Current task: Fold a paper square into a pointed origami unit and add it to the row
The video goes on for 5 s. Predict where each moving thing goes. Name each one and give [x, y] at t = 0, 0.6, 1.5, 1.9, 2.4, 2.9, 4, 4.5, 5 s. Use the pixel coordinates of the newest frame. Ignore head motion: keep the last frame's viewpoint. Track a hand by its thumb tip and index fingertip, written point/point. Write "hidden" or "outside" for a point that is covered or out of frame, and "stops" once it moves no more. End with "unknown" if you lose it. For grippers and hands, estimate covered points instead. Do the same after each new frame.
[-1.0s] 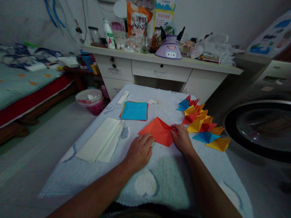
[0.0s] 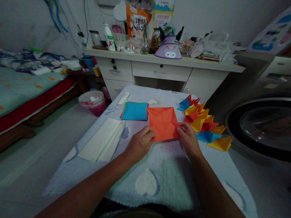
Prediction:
orange-red paper square: [163, 124] [163, 129] [161, 132] [160, 130] stops
left hand: [148, 139]/[155, 140] [149, 142]/[152, 143] [144, 145]/[148, 143] [149, 143]/[149, 143] [148, 142]/[147, 143] [158, 149]/[163, 145] [163, 162]/[165, 145] [164, 162]/[165, 145] [158, 164]/[159, 149]
right hand: [176, 127]/[177, 126] [161, 146]/[161, 131] [172, 145]/[169, 147] [168, 138]/[168, 136] [168, 136]/[172, 139] [168, 135]/[171, 137] [171, 133]/[173, 137] [169, 138]/[165, 138] [164, 138]/[165, 136]

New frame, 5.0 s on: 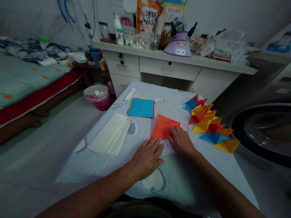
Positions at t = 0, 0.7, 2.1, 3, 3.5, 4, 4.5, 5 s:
orange-red paper square: [164, 127] [164, 127] [164, 128] [165, 127] [170, 124] [166, 132] [163, 131] [163, 131]
left hand: [163, 161]/[164, 147] [156, 161]/[157, 152] [155, 157]/[153, 148] [172, 138]/[177, 130] [162, 136]/[165, 137] [152, 141]/[155, 143] [151, 143]/[152, 144] [151, 141]/[151, 142]
right hand: [169, 136]/[170, 135] [158, 137]/[169, 131] [181, 135]/[186, 127] [176, 135]/[177, 135] [180, 138]/[177, 127] [175, 142]/[170, 139] [173, 140]/[171, 138] [171, 136]/[174, 138]

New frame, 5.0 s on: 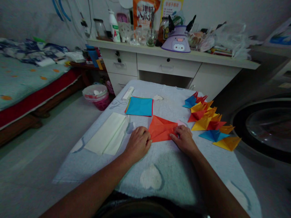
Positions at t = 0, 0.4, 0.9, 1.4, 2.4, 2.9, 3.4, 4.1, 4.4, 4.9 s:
left hand: [150, 140]/[150, 141] [163, 153]/[166, 149] [163, 158]/[166, 146] [164, 156]/[165, 146] [156, 155]/[157, 150] [147, 153]/[148, 152] [147, 152]/[148, 152] [149, 128]/[153, 126] [151, 128]/[156, 125] [149, 127]/[154, 126]
right hand: [170, 134]/[174, 136] [170, 134]/[174, 136] [172, 133]/[175, 136] [173, 133]/[175, 133] [159, 137]/[168, 134] [171, 136]/[179, 130] [179, 136]/[182, 130] [177, 133]/[175, 127] [174, 134]/[172, 128] [177, 132]/[176, 132]

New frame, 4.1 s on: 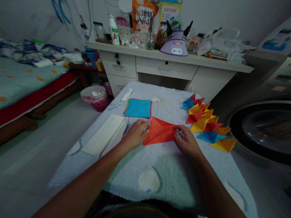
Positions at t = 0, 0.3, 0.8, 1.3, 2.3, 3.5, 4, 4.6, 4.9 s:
left hand: [147, 130]/[152, 128] [150, 130]/[155, 127] [147, 129]/[153, 127] [149, 131]/[154, 127] [151, 136]/[158, 136] [151, 138]/[153, 139] [152, 141]/[154, 141] [152, 135]/[154, 128] [153, 134]/[154, 127]
right hand: [175, 135]/[173, 128] [172, 136]/[170, 130] [175, 134]/[174, 134] [177, 138]/[173, 136] [171, 148]/[168, 139] [171, 143]/[168, 142] [172, 143]/[170, 144] [170, 141]/[171, 143] [170, 141]/[171, 142]

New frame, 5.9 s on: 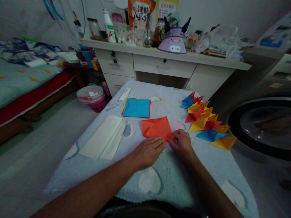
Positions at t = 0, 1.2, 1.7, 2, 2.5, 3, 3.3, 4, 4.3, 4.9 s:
left hand: [163, 151]/[166, 146] [159, 147]/[162, 144] [155, 142]/[156, 143] [147, 134]/[147, 135] [148, 136]/[147, 135] [150, 138]/[149, 137] [148, 138]/[149, 136] [146, 137]/[149, 132] [145, 137]/[149, 131] [143, 129]/[148, 127]
right hand: [170, 140]/[172, 141] [173, 138]/[174, 139] [167, 144]/[160, 140] [165, 145]/[159, 140] [161, 148]/[157, 140] [157, 154]/[155, 140] [164, 153]/[161, 140] [182, 156]/[179, 143] [185, 154]/[181, 144] [165, 141]/[163, 129]

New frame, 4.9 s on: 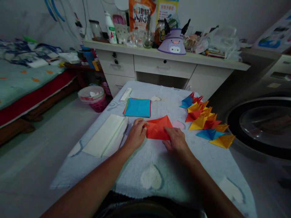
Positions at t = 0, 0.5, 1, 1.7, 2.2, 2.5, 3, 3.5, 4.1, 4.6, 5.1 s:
left hand: [144, 128]/[149, 126] [144, 130]/[151, 126] [148, 131]/[153, 127] [151, 137]/[157, 130] [150, 139]/[153, 140] [153, 143]/[157, 144] [149, 140]/[157, 141] [156, 140]/[152, 140] [154, 137]/[150, 139] [152, 136]/[150, 137] [156, 141]/[161, 140]
right hand: [165, 140]/[163, 128] [165, 138]/[161, 137] [175, 136]/[169, 135] [177, 145]/[172, 143] [176, 145]/[172, 144] [175, 146]/[170, 142] [173, 145]/[168, 145] [174, 145]/[172, 145] [175, 143]/[175, 144] stops

